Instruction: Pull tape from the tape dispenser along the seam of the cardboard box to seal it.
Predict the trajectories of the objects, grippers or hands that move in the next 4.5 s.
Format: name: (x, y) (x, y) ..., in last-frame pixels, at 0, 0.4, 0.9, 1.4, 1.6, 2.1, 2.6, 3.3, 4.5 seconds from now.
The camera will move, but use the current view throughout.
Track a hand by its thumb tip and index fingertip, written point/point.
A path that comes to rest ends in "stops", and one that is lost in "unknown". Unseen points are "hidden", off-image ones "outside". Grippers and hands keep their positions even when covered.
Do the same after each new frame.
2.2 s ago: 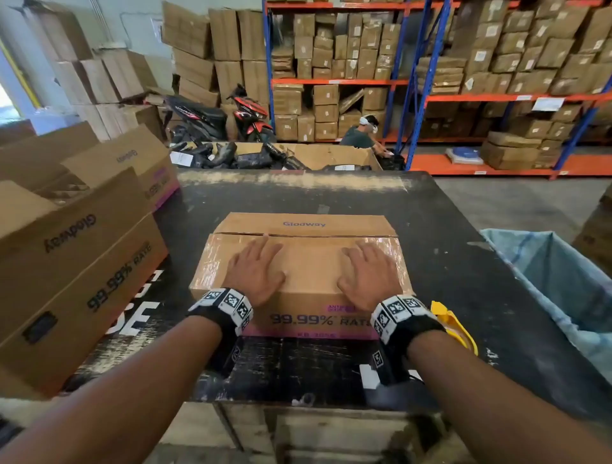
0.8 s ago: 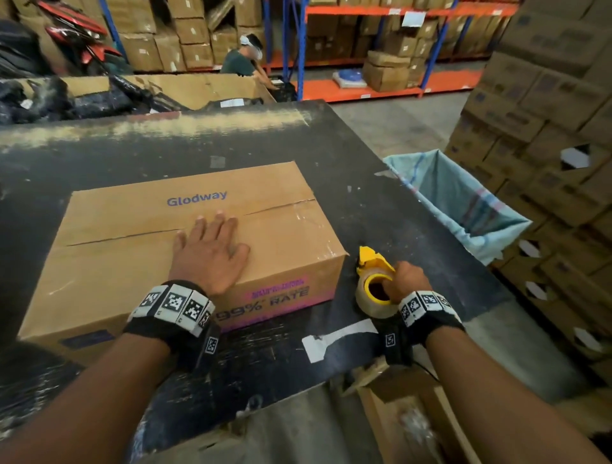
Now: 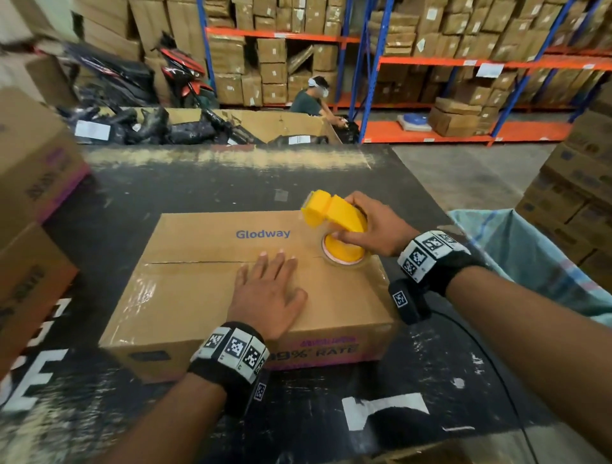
yellow tape dispenser: (338, 228) (339, 227) (213, 212) (163, 234) (158, 233) (140, 235) (154, 237) (159, 238) (417, 243)
left hand: (302, 288)/(296, 257) (210, 279)/(198, 248) (198, 287)/(189, 256) (130, 234)/(136, 225) (141, 241)/(145, 226) (117, 240)/(116, 228) (137, 276)/(138, 271) (151, 287)/(155, 248) (151, 288)/(162, 244)
right hand: (334, 236)/(342, 214) (332, 239)/(335, 215) (217, 224)/(221, 204) (172, 249)/(178, 224) (167, 248)/(176, 223) (155, 246)/(153, 214) (165, 250)/(160, 221) (168, 252)/(158, 223) (417, 253)/(383, 232)

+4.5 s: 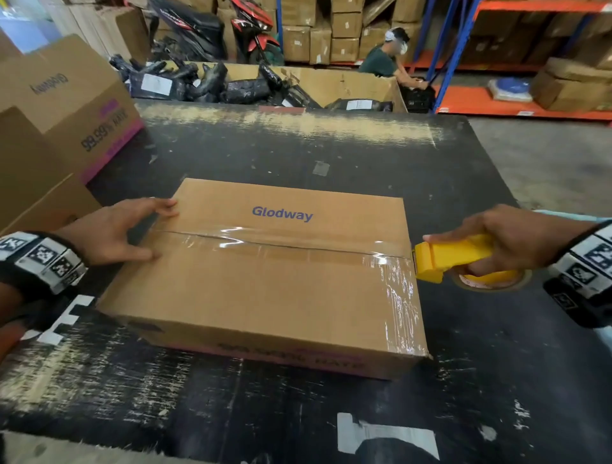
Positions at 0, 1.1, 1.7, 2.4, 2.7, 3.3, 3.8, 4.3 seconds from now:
yellow tape dispenser: (467, 259) (514, 270) (461, 261) (411, 237) (406, 237) (402, 239) (398, 279) (391, 296)
left hand: (155, 258)/(174, 212) (469, 213)/(477, 217) (453, 197)/(466, 190) (389, 180)/(400, 175) (384, 193)/(393, 193) (365, 223)/(391, 199) (372, 227)/(399, 222) (370, 215)/(389, 217)
right hand: (465, 270)/(422, 235) (490, 283)/(540, 222) (430, 271)/(514, 215) (391, 244)/(443, 202) (385, 243)/(430, 205) (381, 242)/(431, 209) (373, 281)/(434, 246) (370, 291)/(435, 257)

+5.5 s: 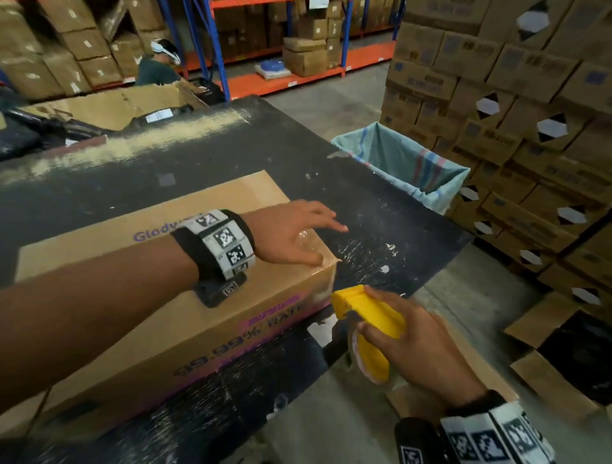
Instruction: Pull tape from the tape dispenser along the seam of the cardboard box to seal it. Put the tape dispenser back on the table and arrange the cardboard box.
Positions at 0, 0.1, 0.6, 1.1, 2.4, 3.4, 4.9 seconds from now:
brown Glodway cardboard box: (182, 292) (182, 292) (182, 292) (220, 263) (193, 273) stops
yellow tape dispenser: (370, 330) (376, 329) (329, 303) (159, 344) outside (1, 332) outside
left hand: (321, 258)/(339, 229) (324, 280)/(341, 255) (220, 288)/(217, 253) (152, 395)/(112, 343) outside (40, 263)/(55, 250) (14, 269)/(37, 252)
right hand: (359, 321)/(362, 283) (366, 325)/(369, 282) (319, 319)/(329, 257) (142, 365)/(160, 284) outside outside/(8, 279) outside/(139, 426)

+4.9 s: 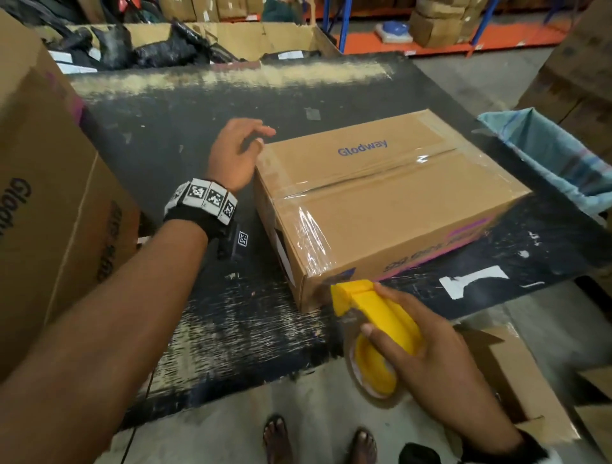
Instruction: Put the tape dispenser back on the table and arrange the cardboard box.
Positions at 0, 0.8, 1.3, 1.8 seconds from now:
yellow tape dispenser: (378, 335) (475, 260) (543, 229) (507, 236)
left hand: (259, 144)/(273, 136) (369, 252)/(371, 220) (461, 224)/(463, 188) (460, 225)/(463, 190)
right hand: (365, 330)/(371, 283) (477, 264)/(496, 227) (551, 226)/(548, 232) (512, 232)/(511, 237)

